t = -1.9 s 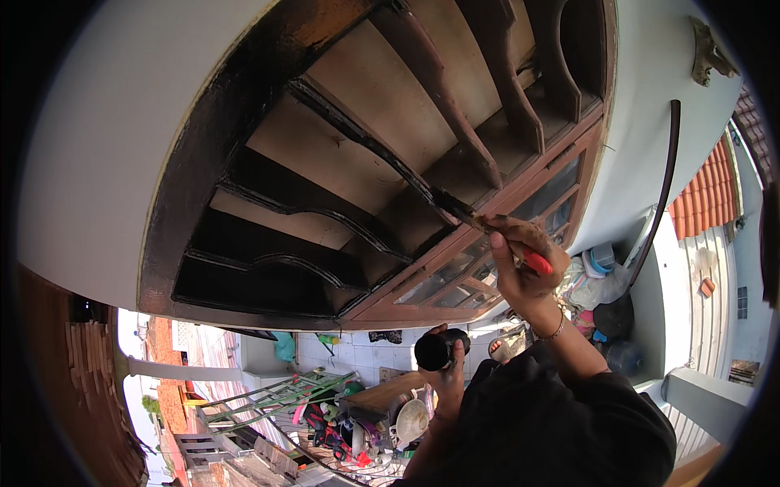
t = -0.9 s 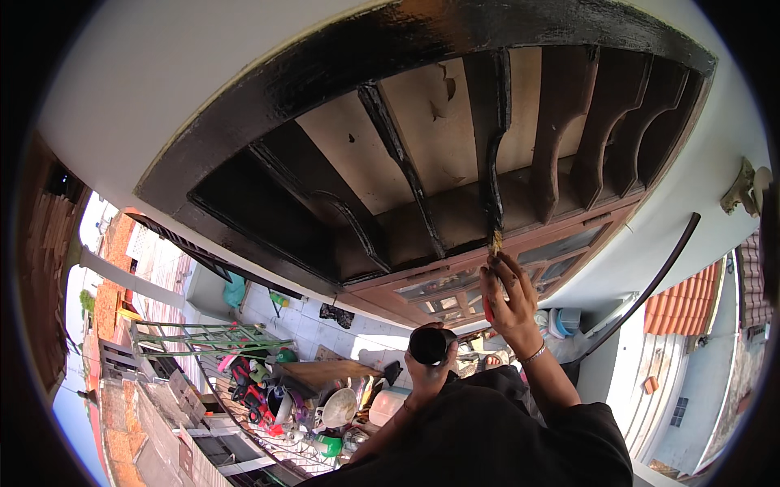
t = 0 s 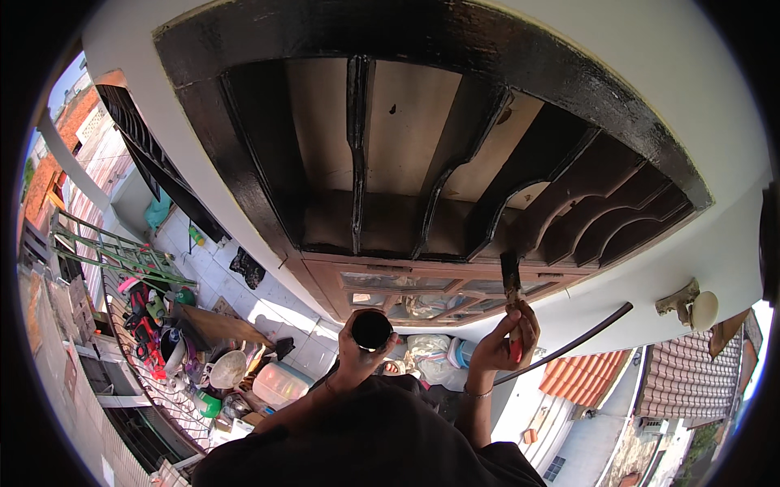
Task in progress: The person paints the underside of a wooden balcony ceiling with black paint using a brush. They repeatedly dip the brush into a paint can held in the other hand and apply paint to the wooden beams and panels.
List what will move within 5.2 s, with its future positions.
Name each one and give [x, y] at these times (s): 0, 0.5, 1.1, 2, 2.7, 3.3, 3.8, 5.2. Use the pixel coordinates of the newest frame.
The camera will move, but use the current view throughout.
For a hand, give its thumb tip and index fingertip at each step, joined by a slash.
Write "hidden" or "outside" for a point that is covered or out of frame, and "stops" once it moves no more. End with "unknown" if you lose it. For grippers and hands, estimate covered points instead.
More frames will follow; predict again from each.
paintbrush with red-tipped handle: [513, 304] [456, 291] [493, 287] [438, 302] [492, 293] [471, 296] [525, 302] [492, 309]
small can of black paint: [372, 330] [357, 321] [355, 328] stops
left hand: [397, 336]/[380, 318] [382, 328]/[370, 311] [381, 334]/[370, 315] stops
right hand: [511, 309]/[514, 313] [451, 298]/[461, 310] [493, 294]/[501, 305] [442, 306]/[454, 316] [491, 304]/[498, 315] [475, 301]/[484, 314] [523, 307]/[526, 320] [474, 313]/[481, 321]

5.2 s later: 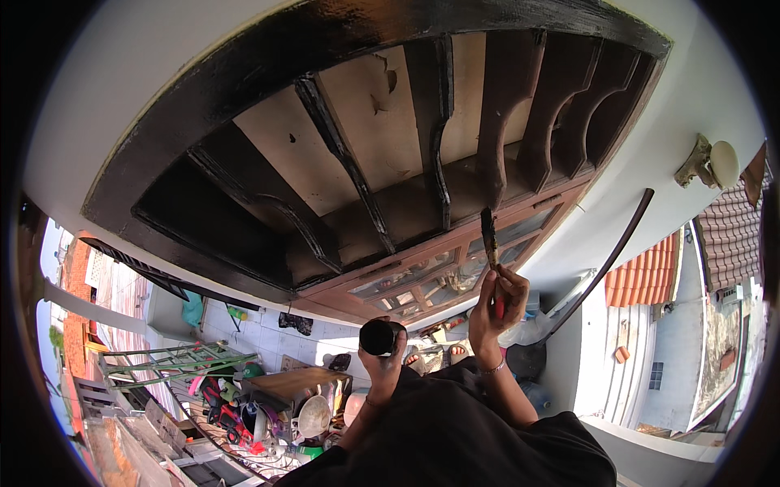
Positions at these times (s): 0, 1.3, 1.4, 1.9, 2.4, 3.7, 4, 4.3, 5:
paintbrush with red-tipped handle: [495, 264] [474, 263] [500, 249] [433, 286] [441, 278] [528, 222] [491, 247] [436, 274] [461, 262]
right hand: [479, 275]/[489, 280] [475, 274]/[485, 283] [492, 262]/[501, 271] [441, 288]/[455, 293] [451, 283]/[463, 291] [536, 230]/[543, 232] [492, 255]/[499, 260] [446, 285]/[451, 290] [465, 273]/[467, 286]

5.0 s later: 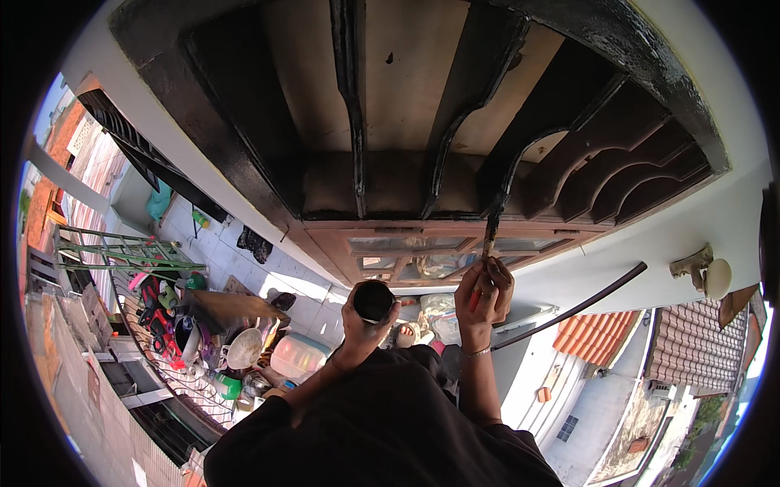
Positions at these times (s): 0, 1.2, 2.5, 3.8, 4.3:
paintbrush with red-tipped handle: [486, 256] [497, 257] [491, 260] [482, 256] [471, 298]
right hand: [484, 267]/[484, 280] [498, 269]/[497, 283] [493, 265]/[496, 273] [476, 278]/[479, 280] [464, 310]/[475, 308]

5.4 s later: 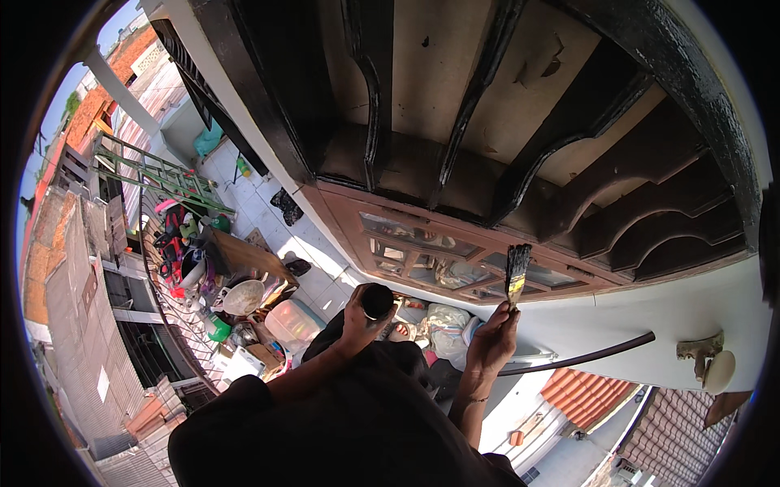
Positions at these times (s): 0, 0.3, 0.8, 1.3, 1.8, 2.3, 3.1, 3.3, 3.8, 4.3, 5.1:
paintbrush with red-tipped handle: [513, 296] [496, 270] [479, 326] [493, 348] [468, 388] [437, 381] [490, 340] [470, 308] [492, 361] [495, 371] [486, 332]
small can of black paint: [377, 302] [361, 303] [365, 304] [402, 297] [444, 333] [432, 333] [393, 296] [391, 296] [445, 320] [462, 343] [453, 324]
left hand: [392, 308]/[380, 294] [379, 306]/[363, 294] [383, 309]/[366, 295] [416, 316]/[412, 293] [443, 358]/[454, 329] [423, 351]/[439, 325] [407, 319]/[405, 297] [406, 320]/[402, 296] [448, 338]/[458, 305] [465, 356]/[484, 336] [461, 337]/[474, 310]
right hand: [516, 317]/[511, 311] [494, 284]/[489, 279] [481, 336]/[478, 341] [495, 357]/[496, 354] [445, 414]/[455, 402] [423, 412]/[419, 399] [516, 340]/[514, 332] [492, 317]/[488, 308] [494, 362]/[497, 355] [486, 364]/[496, 359] [479, 327]/[486, 326]

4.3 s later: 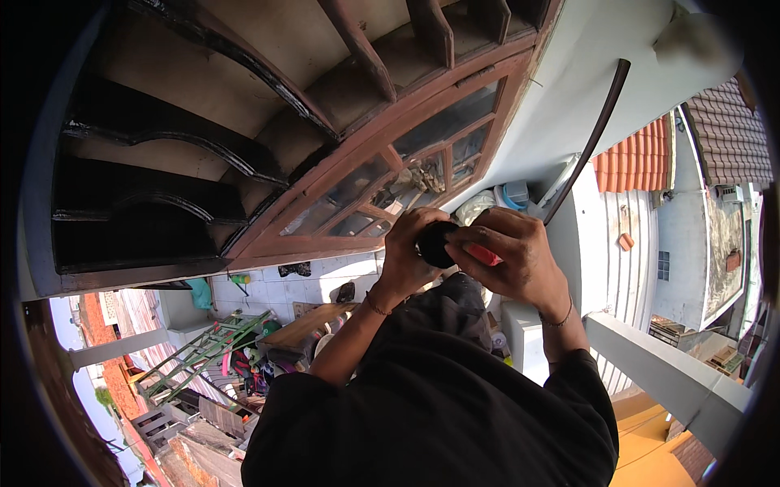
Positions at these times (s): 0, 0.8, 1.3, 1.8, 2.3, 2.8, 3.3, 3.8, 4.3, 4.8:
paintbrush with red-tipped handle: [468, 247] [423, 222] [456, 188] [473, 164] [475, 159] outside outside outside outside outside
small can of black paint: [438, 243] [412, 236] [413, 221] [412, 199] [385, 210] [373, 245] [366, 257] [369, 255] [367, 256] [362, 258]
left hand: [456, 249]/[447, 219] [433, 239]/[412, 209] [431, 226]/[406, 199] [432, 208]/[404, 182] [416, 203]/[392, 191] [397, 239]/[379, 228] [390, 249]/[374, 239] [398, 248]/[378, 241] [395, 250]/[376, 244] [390, 251]/[372, 247]
right hand: [454, 250]/[456, 236] [411, 225]/[417, 217] [444, 182]/[453, 183] [495, 136]/[494, 151] [499, 150]/[499, 153] outside outside outside outside outside

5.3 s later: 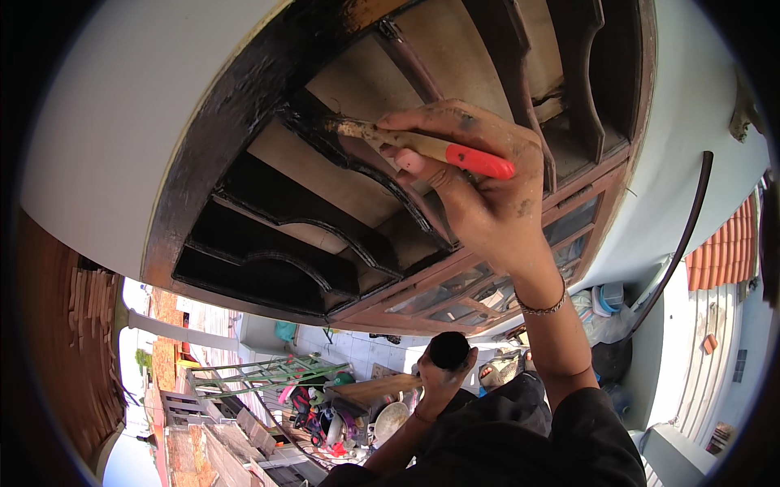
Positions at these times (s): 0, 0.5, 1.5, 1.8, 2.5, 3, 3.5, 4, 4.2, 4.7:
paintbrush with red-tipped handle: [402, 139] [383, 98] [397, 118] [400, 98] [432, 96] [398, 110] [416, 116] [429, 172] [423, 125] [451, 141]
small can of black paint: [448, 351] [447, 356] [448, 358] [448, 357] [447, 356] [443, 359] [445, 359] [442, 363] stops
left hand: [476, 350]/[460, 344] [475, 355]/[458, 347] [476, 357]/[458, 352] [475, 356]/[457, 349] [474, 357]/[456, 346] [470, 359]/[456, 349] [473, 360]/[458, 351] [471, 359]/[457, 347] [473, 359]/[460, 346] [467, 363]/[457, 351]
right hand: [407, 145]/[398, 114] [373, 89]/[387, 90] [410, 100]/[394, 109] [407, 84]/[394, 93] [434, 84]/[419, 93] [391, 120]/[397, 104] [416, 125]/[417, 114] [426, 166]/[424, 152] [424, 134]/[424, 122] [458, 132]/[454, 139]

